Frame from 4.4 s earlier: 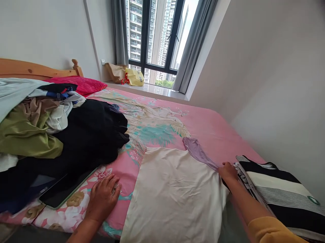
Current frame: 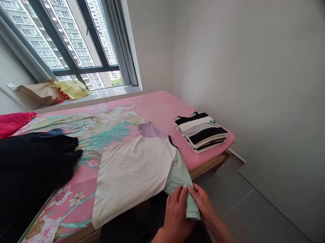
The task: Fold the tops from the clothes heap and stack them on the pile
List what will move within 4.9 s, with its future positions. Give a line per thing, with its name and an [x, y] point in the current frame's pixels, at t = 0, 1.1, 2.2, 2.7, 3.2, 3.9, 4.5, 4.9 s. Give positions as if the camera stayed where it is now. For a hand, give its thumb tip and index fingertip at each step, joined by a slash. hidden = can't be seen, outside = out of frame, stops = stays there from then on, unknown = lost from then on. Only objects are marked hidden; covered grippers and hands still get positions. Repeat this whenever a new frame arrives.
left hand: [191, 215]/[185, 189] [189, 205]/[195, 198] [105, 226]/[102, 224] [97, 231]/[96, 233] outside [131, 189]/[133, 178] [122, 173]/[119, 164] [108, 161]/[104, 156]
right hand: [188, 187]/[186, 187] [183, 150]/[182, 148] [185, 188]/[186, 181] [194, 191]/[190, 189] unknown

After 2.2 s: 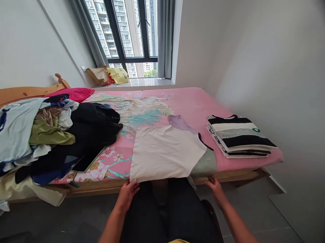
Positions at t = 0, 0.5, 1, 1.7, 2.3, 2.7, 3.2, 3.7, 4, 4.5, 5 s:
left hand: [136, 180]/[134, 179] [133, 181]/[131, 182] [128, 191]/[126, 189] [158, 163]/[160, 155] [151, 149]/[149, 141] [141, 136]/[138, 132] [138, 129]/[137, 130] [165, 136]/[167, 134] [179, 138]/[177, 131] [177, 134]/[176, 130] [176, 131]/[174, 126]
right hand: [206, 181]/[207, 175] [219, 185]/[213, 182] unknown

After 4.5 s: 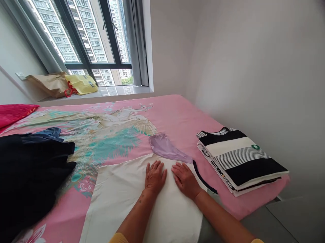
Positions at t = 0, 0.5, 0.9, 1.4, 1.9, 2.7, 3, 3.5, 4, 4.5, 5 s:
cream T-shirt with purple and green sleeves: [156, 198] [156, 191] [151, 186] [150, 185] [142, 181] [157, 190] [156, 190] [156, 191] [156, 193] [157, 195] [152, 201]
left hand: [165, 169]/[162, 161] [163, 164]/[159, 154] [162, 163]/[158, 154] [162, 164]/[160, 155] [160, 163]/[159, 155] [162, 161]/[160, 153] [162, 161]/[160, 153] [162, 161]/[160, 153] [162, 160]/[160, 152] [163, 159]/[160, 152] [124, 202]/[124, 186]
right hand: [177, 172]/[173, 164] [173, 165]/[173, 157] [167, 152]/[166, 148] [161, 130]/[163, 131] [154, 163]/[154, 165] [175, 148]/[179, 150] [178, 151]/[185, 152] [180, 149]/[186, 152] [181, 150]/[183, 152] [186, 147]/[188, 147] [187, 179]/[187, 166]

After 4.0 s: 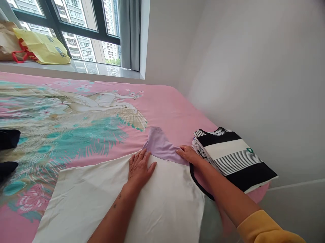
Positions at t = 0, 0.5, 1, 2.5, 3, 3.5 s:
cream T-shirt with purple and green sleeves: [142, 204] [144, 206] [138, 217] [136, 217] [140, 227] outside
left hand: [153, 162]/[151, 152] [154, 162]/[151, 152] [96, 226]/[97, 201] outside outside unknown
right hand: [176, 150]/[178, 153] [182, 147]/[183, 147] [183, 187]/[183, 170] outside outside unknown

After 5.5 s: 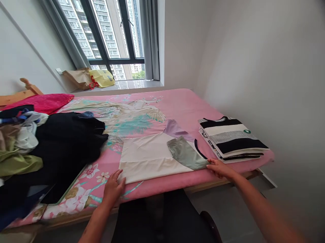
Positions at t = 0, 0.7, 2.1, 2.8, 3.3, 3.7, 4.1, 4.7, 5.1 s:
left hand: [124, 178]/[123, 170] [126, 167]/[125, 166] [121, 181]/[117, 185] [145, 176]/[142, 165] [174, 162]/[179, 158] [164, 165]/[162, 157] [122, 177]/[122, 168] [126, 171]/[123, 172] [124, 177]/[116, 183]
right hand: [205, 165]/[205, 163] [203, 169]/[206, 170] unknown

